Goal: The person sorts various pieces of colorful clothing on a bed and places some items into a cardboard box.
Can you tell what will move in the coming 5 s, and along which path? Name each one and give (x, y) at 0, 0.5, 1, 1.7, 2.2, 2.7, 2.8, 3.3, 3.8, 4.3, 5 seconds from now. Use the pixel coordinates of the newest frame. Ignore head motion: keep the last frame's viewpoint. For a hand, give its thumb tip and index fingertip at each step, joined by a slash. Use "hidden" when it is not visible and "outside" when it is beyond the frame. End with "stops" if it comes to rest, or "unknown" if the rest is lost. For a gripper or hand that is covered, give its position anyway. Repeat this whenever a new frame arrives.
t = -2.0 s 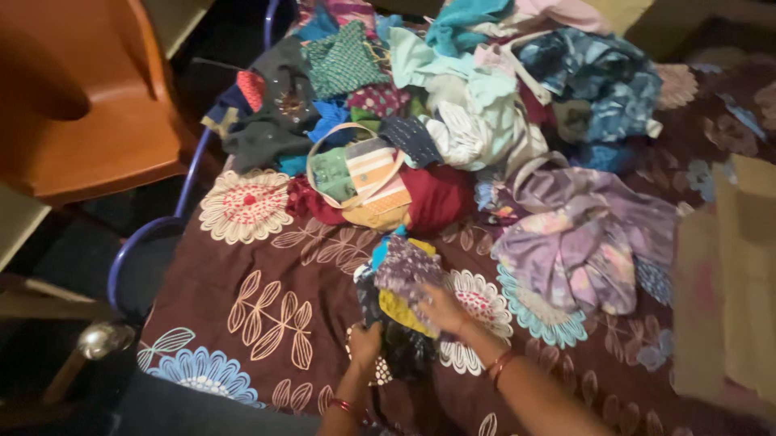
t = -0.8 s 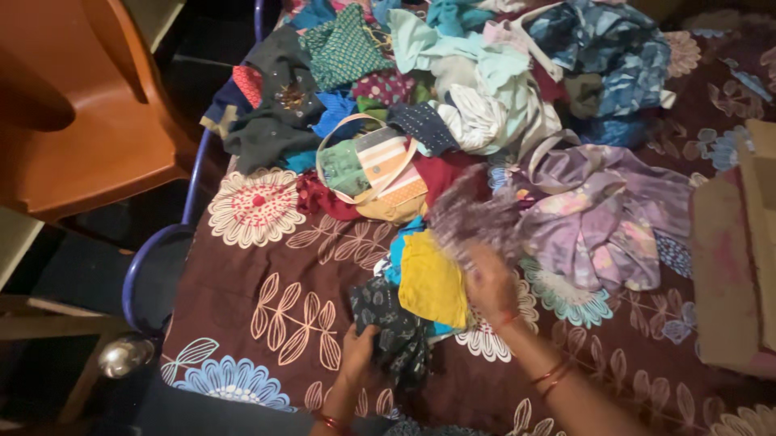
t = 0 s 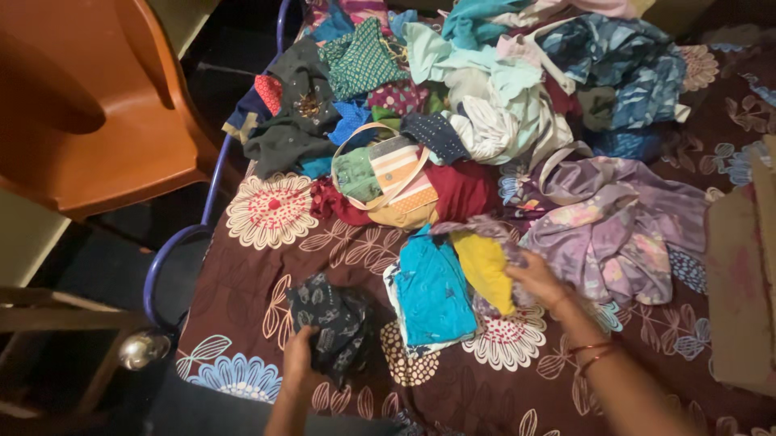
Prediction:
purple floral cloth: (500, 242) (441, 258) (425, 300) (588, 287) outside (771, 242) (771, 241) outside hidden hidden hidden
yellow cloth: (483, 269) (451, 257) (424, 246) (618, 213) (761, 233) outside outside outside hidden hidden hidden
black patterned cloth: (332, 325) (430, 332) (446, 364) (570, 375) outside hidden hidden hidden hidden hidden hidden
folded turquoise cloth: (432, 291) (430, 249) (430, 234) (741, 211) outside outside outside outside hidden hidden hidden
green patterned blouse: (365, 61) (365, 61) (365, 61) (365, 61) (365, 61) (365, 61) (365, 61) (365, 61) (365, 61) (365, 61) (349, 98)
left hand: (317, 327)/(322, 325) (408, 306)/(414, 301) (411, 319)/(413, 328) (546, 306)/(515, 274) outside (766, 236)/(747, 201) (717, 238)/(697, 205) (521, 227)/(490, 206) (388, 205)/(363, 191) (376, 222)/(356, 208) (323, 195)/(333, 194)
right hand: (503, 270)/(499, 256) (456, 311)/(441, 283) (449, 310)/(465, 301) (602, 321)/(591, 307) outside (752, 268)/(728, 274) (755, 266)/(745, 277) (645, 151)/(668, 124) (419, 159)/(428, 131) (399, 106)/(389, 85) (394, 138)/(378, 118)

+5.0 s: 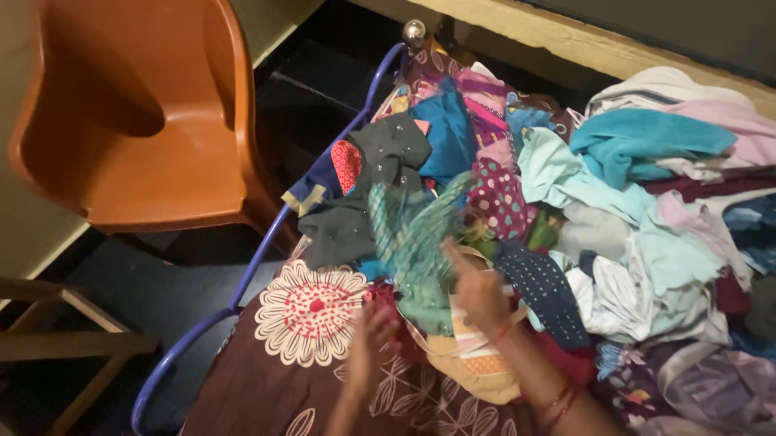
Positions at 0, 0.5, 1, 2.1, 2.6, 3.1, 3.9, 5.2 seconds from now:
green patterned blouse: (415, 230) (330, 383) (318, 371) (318, 406) stops
magenta polka-dot cloth: (498, 197) (500, 210) (486, 200) (447, 396) (470, 416) outside outside outside
olive green cloth: (541, 228) (541, 228) (541, 228) (541, 228) (541, 228) (541, 228) (541, 228) (492, 396)
navy dotted cloth: (543, 291) (543, 291) (543, 291) (543, 291) (543, 291) (538, 350) outside outside
left hand: (356, 320)/(368, 309) (369, 405)/(339, 370) (404, 409)/(366, 347) (412, 392)/(399, 383) (443, 419)/(442, 402) outside outside/(507, 419) (510, 424)/(500, 383)
right hand: (459, 277)/(444, 250) (467, 244)/(484, 211) (475, 239)/(461, 210) outside/(448, 402) (507, 410)/(494, 390) (565, 432)/(555, 418) outside outside

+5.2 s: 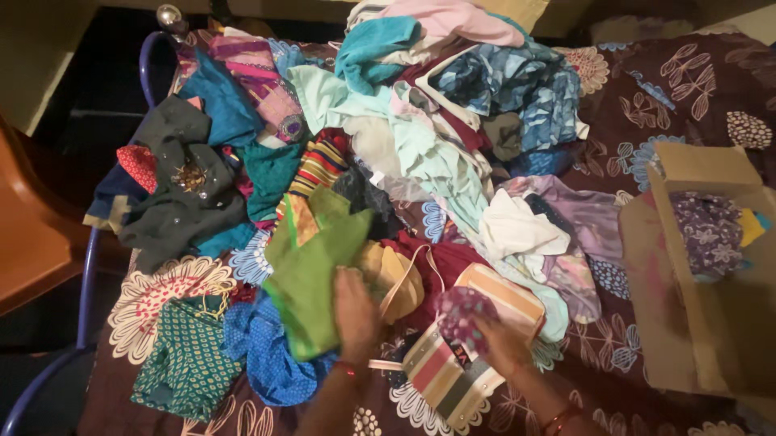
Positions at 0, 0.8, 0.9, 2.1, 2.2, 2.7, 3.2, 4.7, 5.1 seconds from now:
magenta polka-dot cloth: (467, 319) (506, 288) (543, 287) (721, 221) stops
olive green cloth: (313, 264) (417, 251) (500, 273) (646, 271) (636, 274) (571, 306) (531, 339) (428, 398) (421, 395)
left hand: (376, 295)/(356, 268) (375, 254)/(379, 256) (440, 257)/(445, 262) (559, 261)/(556, 275) (550, 262)/(549, 267) (499, 281)/(502, 274) (448, 340)/(434, 322) (380, 405)/(355, 380) (417, 412)/(399, 365)
right hand: (477, 347)/(469, 307) (516, 303)/(512, 293) (552, 300)/(550, 287) (661, 206)/(664, 198) (623, 223)/(609, 220) (550, 285)/(531, 276) (503, 302)/(516, 281) (450, 411)/(432, 363) (447, 392)/(436, 370)

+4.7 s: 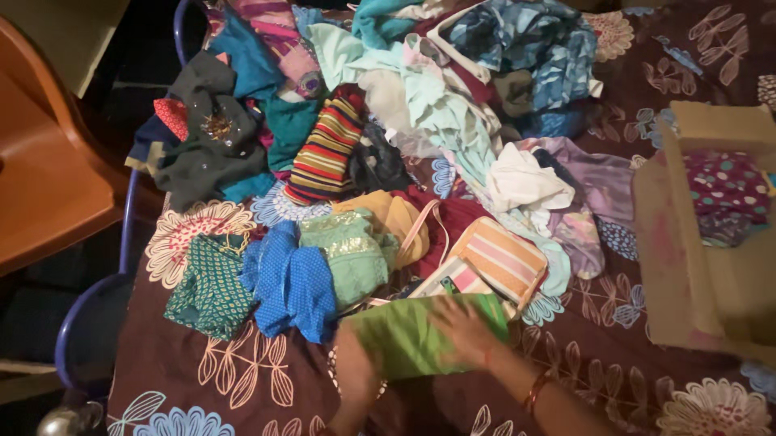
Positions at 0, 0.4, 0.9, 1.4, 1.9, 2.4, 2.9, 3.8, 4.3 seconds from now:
olive green cloth: (418, 337) (413, 338) (578, 286) outside (710, 286) (723, 289) stops
mint green sequined cloth: (347, 254) (347, 254) (347, 254) (347, 254) (347, 254) (347, 254) (353, 244) (609, 211) outside
left hand: (378, 346)/(355, 322) (411, 355)/(396, 312) (552, 300)/(559, 283) (548, 290)/(540, 263) (441, 290)/(419, 264) (349, 287)/(337, 255) (353, 277)/(344, 250) (622, 289)/(614, 216) (689, 234)/(665, 176)
right hand: (441, 355)/(427, 312) (441, 341)/(432, 322) (595, 278)/(597, 267) outside (720, 249)/(737, 237) (410, 286)/(413, 258) (385, 290)/(385, 281) (651, 230)/(636, 219) outside

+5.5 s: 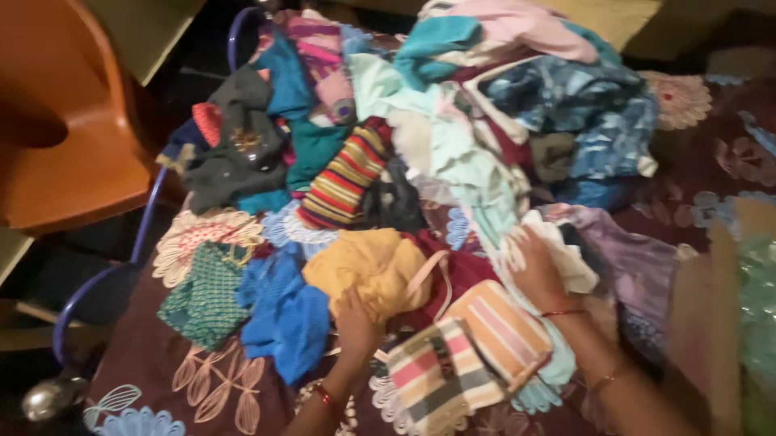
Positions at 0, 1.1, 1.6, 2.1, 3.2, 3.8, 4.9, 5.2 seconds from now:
bright blue dotted cloth: (285, 312) (323, 308) (331, 307) (293, 313) (260, 255) (287, 232) (240, 248) (389, 260)
red and yellow striped cloth: (348, 176) (348, 176) (348, 176) (371, 182) (300, 296) stops
dark teal cloth: (312, 150) (312, 150) (312, 150) (312, 150) (347, 166) (325, 200) (275, 236) (432, 278)
bright pink cloth: hidden (292, 158) (292, 158) (292, 158) (292, 158) (297, 172) (249, 220) (418, 242)
charcoal black cloth: (393, 200) (393, 200) (393, 200) (393, 200) (393, 200) (393, 200) (356, 253) (495, 289)
left hand: (381, 309)/(353, 285) (355, 330)/(359, 317) (332, 290)/(334, 279) (288, 315)/(288, 304) (265, 254)/(269, 246) (301, 207)/(307, 204) (291, 256)/(294, 247) (433, 300)/(445, 286)
right hand: (507, 257)/(507, 231) (353, 297)/(357, 280) (339, 292)/(345, 265) (373, 220)/(358, 192) (347, 203)/(343, 167) (340, 205)/(339, 189) (383, 260)/(374, 243) (408, 354)/(438, 284)

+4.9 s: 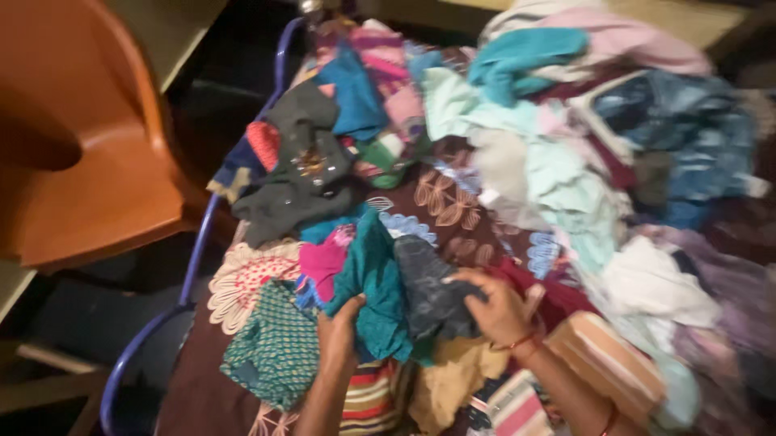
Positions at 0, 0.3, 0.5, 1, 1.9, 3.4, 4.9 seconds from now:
bright blue dotted cloth: (309, 292) (507, 306) (706, 343) outside hidden hidden hidden
dark teal cloth: (371, 285) (700, 386) outside outside hidden hidden hidden
bright pink cloth: (325, 260) (581, 299) outside outside hidden hidden hidden
charcoal black cloth: (434, 291) (661, 353) outside outside hidden hidden hidden
dark grey embroidered garment: (301, 163) (301, 163) (301, 163) (301, 163) (301, 163) (298, 226) (350, 311)
peacock blue cloth: (352, 92) (352, 92) (352, 92) (352, 92) (352, 92) (352, 92) (338, 254)
left hand: (363, 297)/(361, 284) (552, 352)/(559, 333) (735, 407)/(748, 389) outside (676, 334)/(643, 313) (342, 261)/(326, 241) (336, 275)/(323, 265)
right hand: (468, 299)/(455, 280) (543, 424)/(584, 342) outside outside outside (355, 247)/(346, 245) (349, 136)/(390, 105)

